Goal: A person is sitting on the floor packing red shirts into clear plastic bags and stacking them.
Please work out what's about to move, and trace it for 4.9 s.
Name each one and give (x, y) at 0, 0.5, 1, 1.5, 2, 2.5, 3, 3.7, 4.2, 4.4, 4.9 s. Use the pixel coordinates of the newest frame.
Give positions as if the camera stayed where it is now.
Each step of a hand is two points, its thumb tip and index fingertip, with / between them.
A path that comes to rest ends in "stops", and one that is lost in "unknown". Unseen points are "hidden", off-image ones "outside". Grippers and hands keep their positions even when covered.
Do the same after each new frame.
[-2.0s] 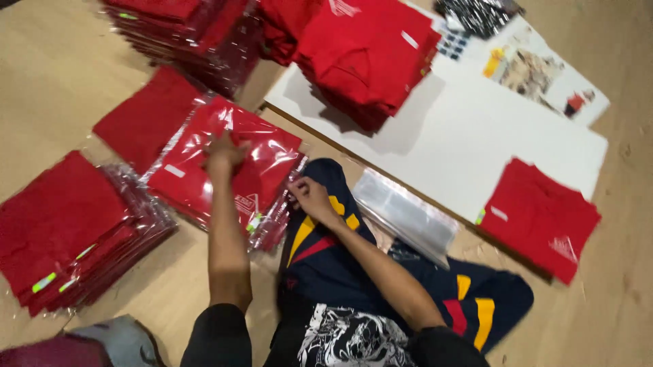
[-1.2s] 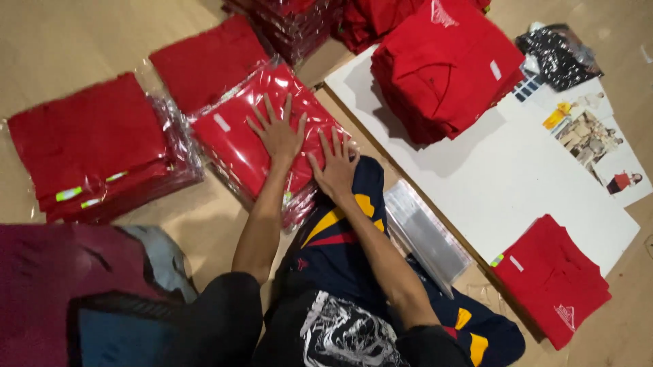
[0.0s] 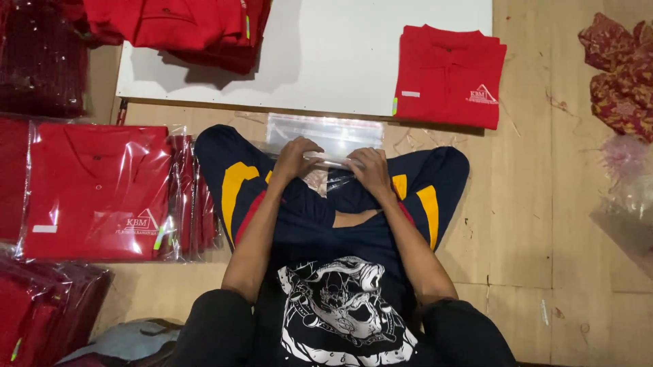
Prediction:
clear plastic bag: (325, 141) (327, 141) (320, 135) (309, 115) (337, 65) (334, 86) (346, 81) (345, 77) (335, 73) (343, 65) (339, 61)
left hand: (318, 161)/(321, 152) (327, 162)/(326, 151) (281, 123)/(281, 116) (264, 123)/(256, 110) (292, 124)/(275, 108) (331, 142)/(334, 103) (328, 133)/(334, 122) (331, 124)/(343, 112) (338, 130)/(348, 123) (339, 129)/(348, 118) (330, 122)/(339, 115)
right hand: (345, 161)/(347, 158) (352, 162)/(354, 148) (352, 157)/(350, 149) (374, 107)/(373, 98) (366, 108)/(358, 110) (355, 150)/(351, 127) (358, 141)/(359, 124) (349, 142)/(358, 119) (376, 114)/(379, 108) (368, 102)/(380, 94) (348, 124)/(367, 112)

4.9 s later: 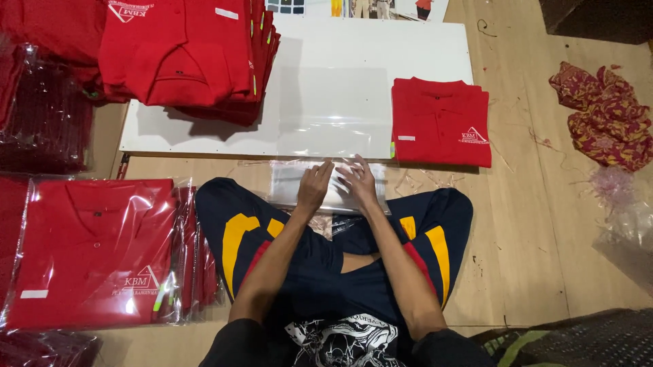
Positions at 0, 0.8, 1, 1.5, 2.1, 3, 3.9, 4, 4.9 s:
clear plastic bag: (334, 117) (336, 119) (334, 125) (339, 129) (337, 134) (358, 143) (357, 166) (358, 165) (355, 177)
left hand: (326, 169)/(333, 162) (329, 160)/(333, 159) (325, 144)/(330, 140) (345, 161)/(356, 152) (362, 168)/(378, 159) (391, 212)/(398, 199) (306, 150)/(297, 138) (305, 151)/(297, 138) (296, 146)/(296, 138)
right hand: (342, 170)/(359, 157) (348, 168)/(359, 163) (358, 170)/(374, 168) (343, 171)/(344, 166) (337, 147)/(341, 135) (328, 156)/(327, 119) (328, 165)/(317, 144) (326, 163)/(312, 151) (312, 175)/(314, 159)

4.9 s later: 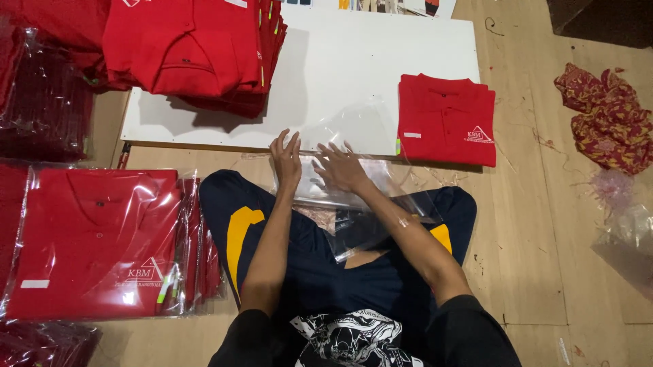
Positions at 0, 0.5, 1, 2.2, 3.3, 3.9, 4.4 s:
clear plastic bag: (357, 175) (354, 172) (355, 172) (360, 178) (358, 138) (348, 150) (333, 129)
left hand: (299, 142)/(299, 134) (283, 140)/(269, 136) (280, 144)/(277, 141) (290, 146)/(285, 147) (305, 148)/(307, 143) (305, 152)/(303, 143) (292, 149)/(288, 140)
right hand: (314, 172)/(317, 156) (313, 168)/(318, 134) (340, 165)/(331, 144) (347, 145)/(369, 118) (320, 139)/(327, 104) (314, 156)/(320, 131) (332, 168)/(340, 151)

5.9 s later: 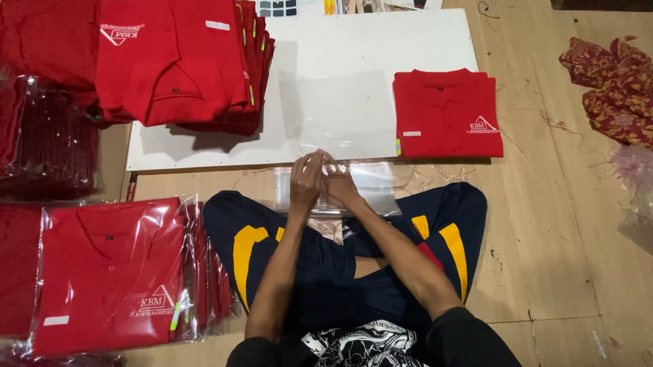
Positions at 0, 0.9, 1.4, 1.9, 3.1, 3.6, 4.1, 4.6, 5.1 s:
clear plastic bag: (339, 127) (341, 133) (342, 122) (331, 113) stops
folded red polo shirt: (447, 114) (447, 114) (447, 114) (447, 114) (447, 110) (441, 124) (445, 130) (448, 121) (449, 122)
left hand: (321, 164)/(324, 151) (327, 173)/(330, 160) (308, 164)/(311, 149) (307, 168)/(308, 153) (311, 178)/(310, 162) (348, 172)/(346, 153) (402, 149)/(387, 141) (397, 125)/(395, 113) (404, 116)/(404, 99)
right hand: (321, 185)/(316, 174) (305, 152)/(302, 129) (320, 173)/(326, 141) (335, 173)/(333, 174) (428, 132)/(429, 142) (410, 154)/(411, 159) (481, 160)/(494, 158) (485, 150)/(491, 148) (491, 137)/(493, 135)

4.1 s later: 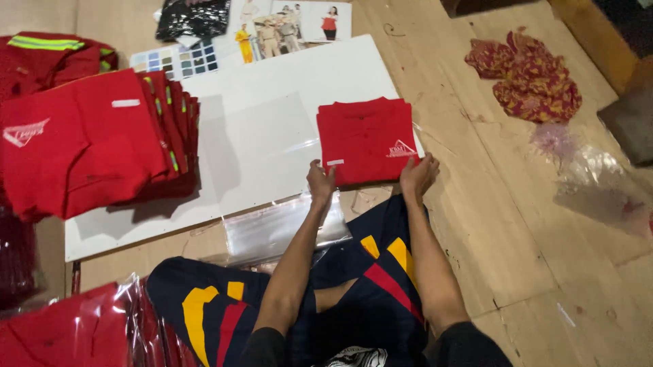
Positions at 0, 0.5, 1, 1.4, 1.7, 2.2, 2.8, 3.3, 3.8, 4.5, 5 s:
folded red polo shirt: (367, 142) (370, 129) (369, 130) (362, 131) (361, 135) (362, 132) (361, 137) (360, 138) (364, 142) (304, 158) (281, 191)
left hand: (336, 167)/(321, 162) (328, 144)/(322, 133) (330, 135)/(325, 119) (322, 140)/(311, 136) (330, 148)/(313, 146) (338, 142)/(325, 126) (339, 149)/(327, 120) (362, 161)/(352, 125) (363, 174)/(346, 129) (283, 226)/(290, 195) (285, 206)/(290, 184)
right hand: (412, 158)/(424, 154) (413, 149)/(417, 145) (414, 136)/(415, 134) (406, 142)/(411, 144) (399, 143)/(406, 147) (392, 141)/(402, 111) (387, 156)/(383, 125) (353, 136)/(364, 129) (354, 140)/(364, 131) (318, 153)/(315, 140) (299, 182)/(295, 169)

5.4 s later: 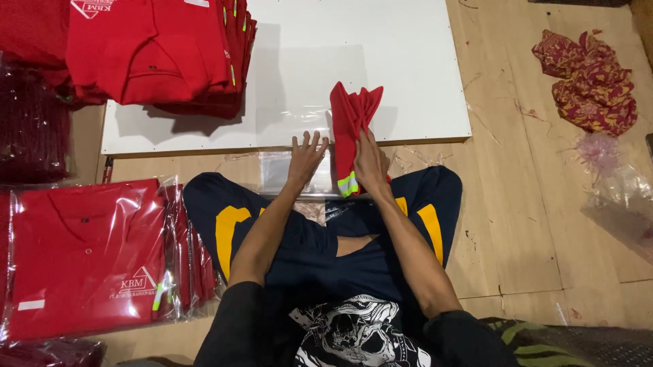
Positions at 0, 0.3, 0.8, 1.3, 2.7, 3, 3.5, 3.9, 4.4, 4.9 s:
clear plastic bag: (308, 100) (307, 100) (310, 98) (314, 89) (320, 87) (321, 89) (323, 89) (328, 93) (336, 85) (335, 89)
folded red polo shirt: (354, 138) (356, 137) (358, 135) (358, 133) (352, 150) (352, 152) (361, 145) (359, 144) (352, 131) (349, 135)
left hand: (321, 153)/(324, 138) (316, 160)/(325, 142) (315, 159)/(318, 140) (318, 137)/(323, 127) (314, 97)/(314, 94) (314, 99)/(316, 100) (326, 97)/(332, 86) (352, 105)/(358, 101) (367, 129)/(369, 126) (281, 124)/(288, 122)
right hand: (360, 141)/(359, 129) (362, 138)/(362, 125) (363, 138)/(361, 126) (365, 138)/(361, 122) (376, 155)/(356, 153) (375, 157)/(357, 152) (372, 146)/(362, 136) (373, 151)/(356, 134) (360, 146)/(356, 143) (357, 143)/(347, 129)

